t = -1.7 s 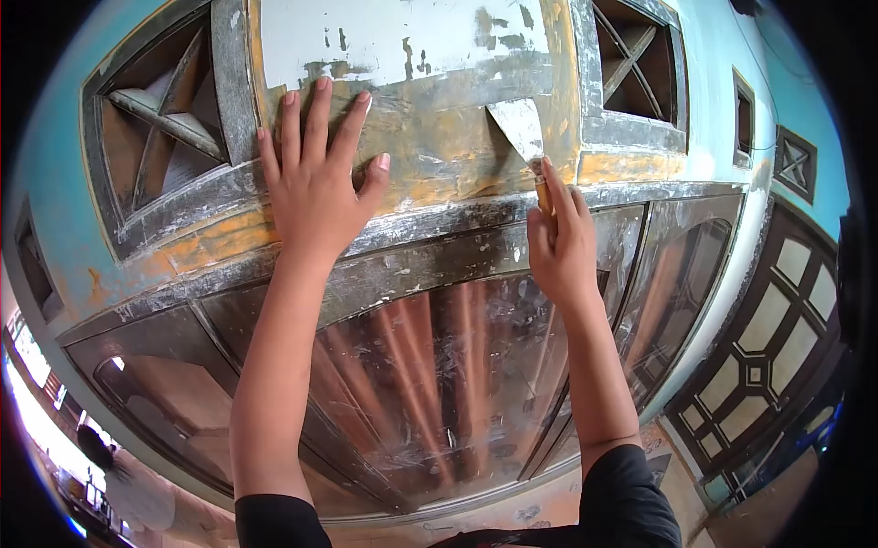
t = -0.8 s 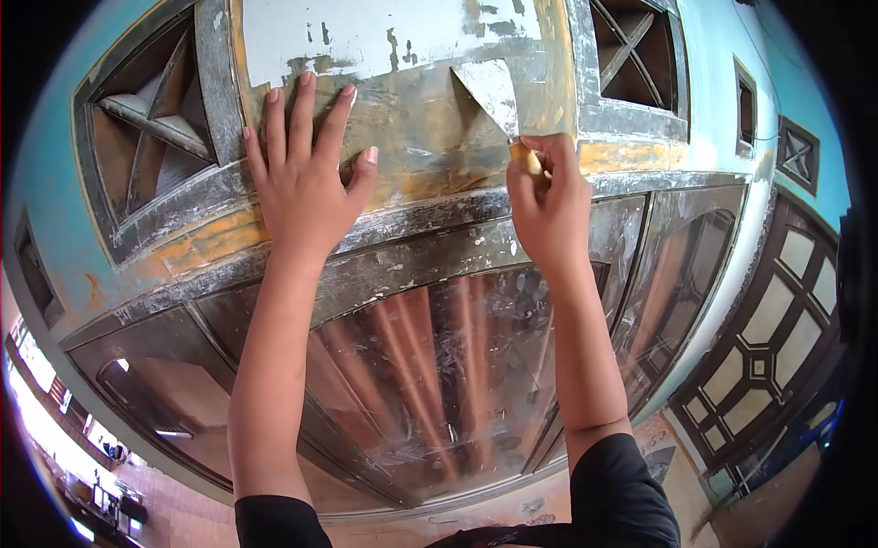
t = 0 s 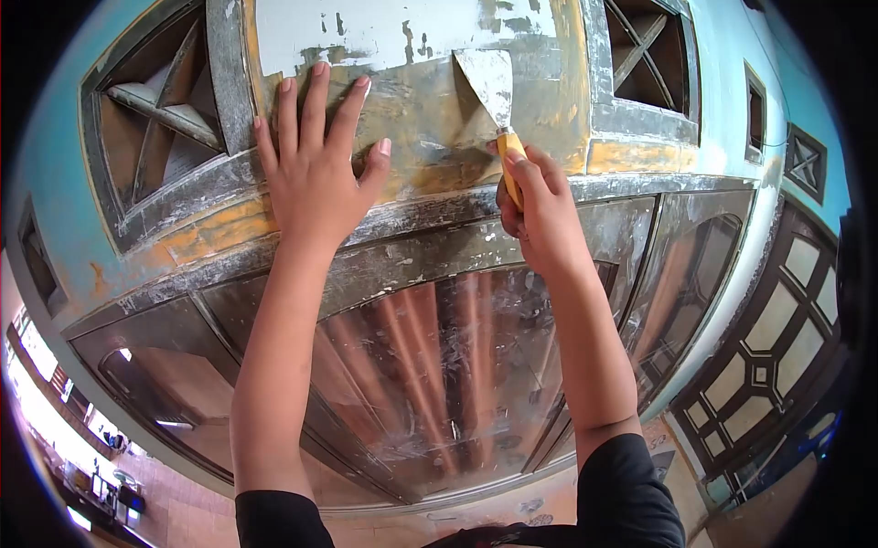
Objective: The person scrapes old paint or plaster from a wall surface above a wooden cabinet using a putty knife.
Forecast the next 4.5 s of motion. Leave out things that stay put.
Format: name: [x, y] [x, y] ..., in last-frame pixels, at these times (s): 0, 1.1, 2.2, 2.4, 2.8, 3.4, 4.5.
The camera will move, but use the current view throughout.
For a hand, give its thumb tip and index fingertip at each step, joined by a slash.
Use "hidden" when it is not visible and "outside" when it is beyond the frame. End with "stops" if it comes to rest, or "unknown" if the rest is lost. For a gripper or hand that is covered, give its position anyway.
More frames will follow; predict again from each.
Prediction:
putty knife with yellow handle: [502, 121] [478, 128] [440, 135] [424, 135] [419, 140] [443, 137] [506, 128]
right hand: [511, 152]/[488, 150] [486, 156]/[463, 153] [442, 161]/[424, 174] [427, 167]/[411, 168] [420, 167]/[402, 166] [447, 162]/[431, 175] [516, 149]/[491, 153]

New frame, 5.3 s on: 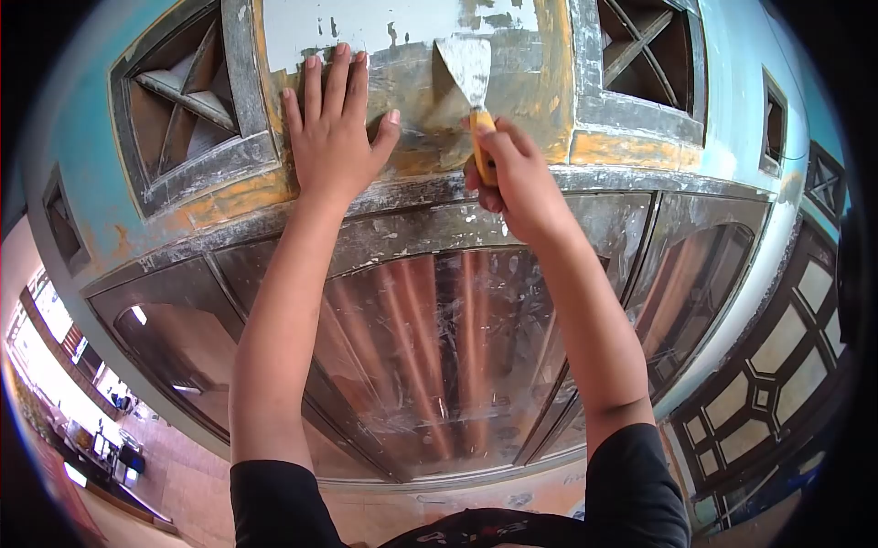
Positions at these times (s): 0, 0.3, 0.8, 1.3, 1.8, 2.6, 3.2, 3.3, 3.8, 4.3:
putty knife with yellow handle: [476, 104] [470, 103] [469, 102] [439, 156] [303, 161] [304, 137] [301, 138] [302, 142] [322, 148] [341, 139]
left hand: [389, 113]/[364, 56] [387, 112]/[363, 55] [385, 111]/[362, 57] [461, 201]/[458, 173] [326, 188]/[331, 198] [309, 141]/[324, 181] [305, 140]/[317, 181] [305, 143]/[319, 183] [327, 154]/[340, 189] [345, 143]/[362, 179]
right hand: [480, 120]/[467, 137] [474, 122]/[460, 137] [470, 126]/[457, 134] [460, 187]/[436, 214] [489, 107]/[488, 93] [487, 71]/[495, 46] [489, 69]/[498, 45] [490, 68]/[499, 44] [493, 69]/[504, 45] [498, 68]/[506, 48]

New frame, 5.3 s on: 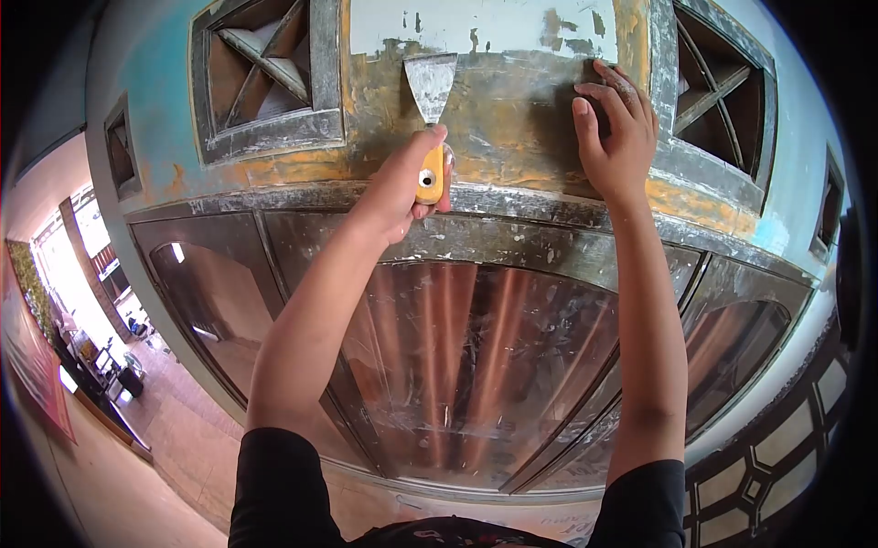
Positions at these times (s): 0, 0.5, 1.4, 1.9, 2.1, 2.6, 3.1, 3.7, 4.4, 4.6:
putty knife with yellow handle: [431, 123] [439, 121] [442, 121] [447, 121] [446, 117] [453, 125] [475, 125] [418, 140] [368, 119] [365, 113]
left hand: [441, 127]/[444, 168] [446, 121]/[449, 164] [453, 124]/[450, 167] [457, 121]/[459, 166] [455, 115]/[457, 162] [466, 124]/[464, 170] [489, 125]/[487, 173] [417, 138]/[434, 180] [363, 114]/[377, 146] [364, 112]/[377, 145]

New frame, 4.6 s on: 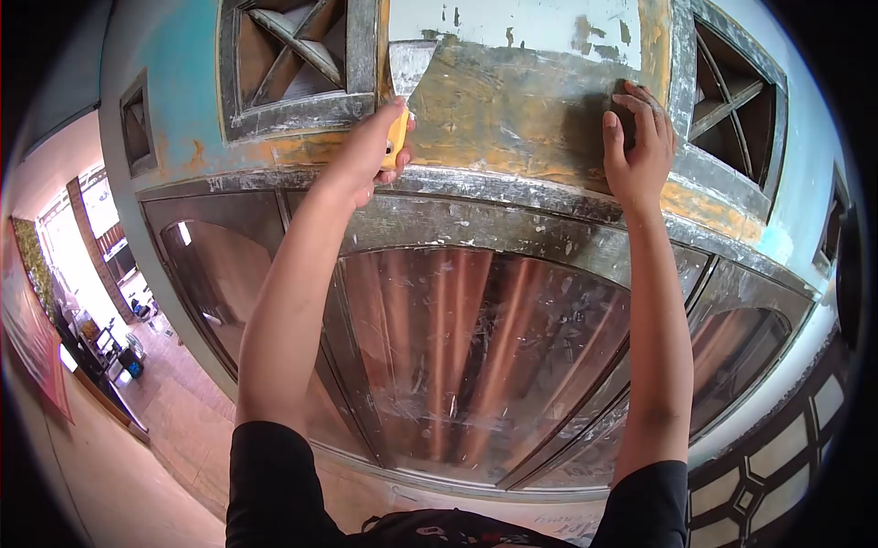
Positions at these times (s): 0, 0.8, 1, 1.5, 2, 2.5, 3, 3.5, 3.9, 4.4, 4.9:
putty knife with yellow handle: [402, 99] [404, 94] [411, 111] [503, 158] [549, 141] [509, 131] [489, 107] [490, 106] [492, 103] [493, 107] [482, 101]
left hand: [402, 98]/[411, 130] [406, 91]/[414, 122] [413, 110]/[425, 142] [507, 166]/[523, 175] [526, 163]/[512, 148] [409, 126]/[409, 77] [410, 128]/[408, 81] unknown
right hand: [609, 111]/[619, 96] [608, 112]/[618, 99] [605, 117]/[617, 97] [519, 249]/[539, 194] [552, 208]/[565, 149] [501, 176]/[517, 144] [472, 146]/[493, 124] [474, 148]/[494, 124] [480, 143]/[498, 122] [483, 145]/[500, 122] [472, 140]/[491, 119]

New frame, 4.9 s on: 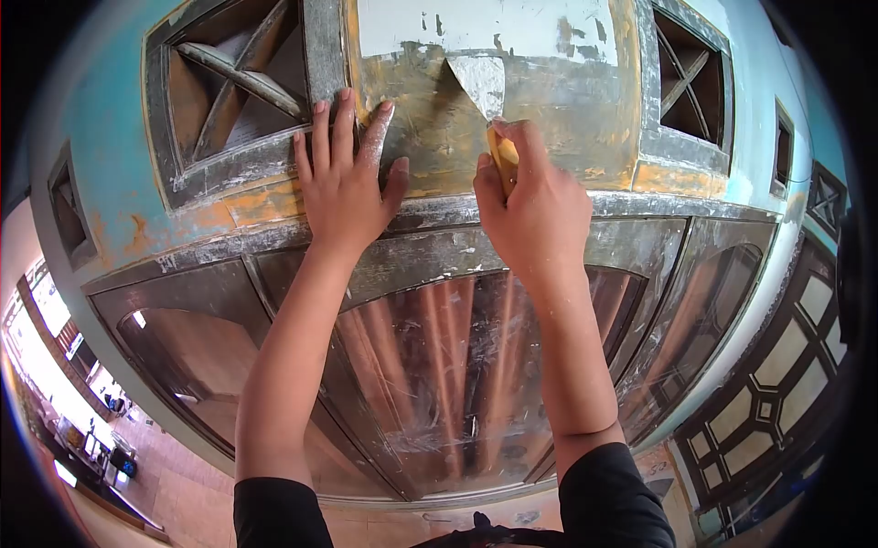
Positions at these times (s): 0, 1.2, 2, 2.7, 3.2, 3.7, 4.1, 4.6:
putty knife with yellow handle: [492, 118] [525, 115] [557, 116] [577, 116] [595, 116] [614, 117] [623, 120] [634, 119]
left hand: [394, 159]/[389, 102] [391, 159]/[387, 104] [392, 159]/[388, 104] [423, 132]/[418, 74] [459, 122]/[453, 62] unknown
right hand: [488, 163]/[504, 137] [519, 155]/[536, 131] [553, 154]/[567, 131] [574, 150]/[587, 130] [596, 148]/[605, 130] [613, 146]/[621, 129] [624, 152]/[631, 134] [634, 148]/[641, 131]

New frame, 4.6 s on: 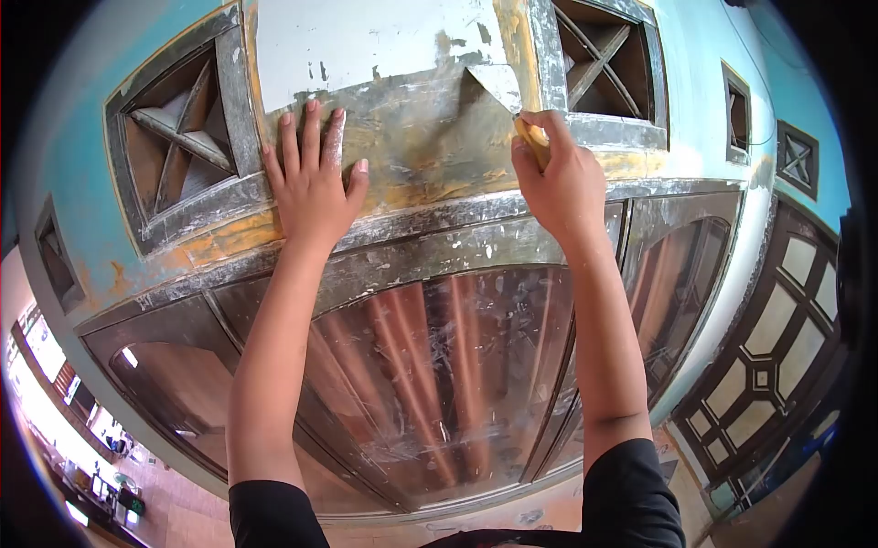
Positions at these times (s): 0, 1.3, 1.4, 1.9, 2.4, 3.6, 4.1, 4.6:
putty knife with yellow handle: [517, 114] [539, 130] [536, 128] [519, 124] [458, 130] [426, 128] [420, 128] [379, 177]
left hand: [354, 160]/[338, 110] [348, 170]/[333, 121] [349, 171]/[336, 120] [345, 145]/[329, 92] [343, 147]/[326, 96] [342, 150]/[324, 100] [342, 152]/[324, 102] [395, 204]/[403, 187]
right hand: [520, 143]/[528, 124] [537, 167]/[547, 140] [536, 164]/[544, 136] [520, 163]/[530, 133] [458, 169]/[468, 135] [428, 171]/[440, 143] [419, 168]/[432, 141] [396, 219]/[402, 186]

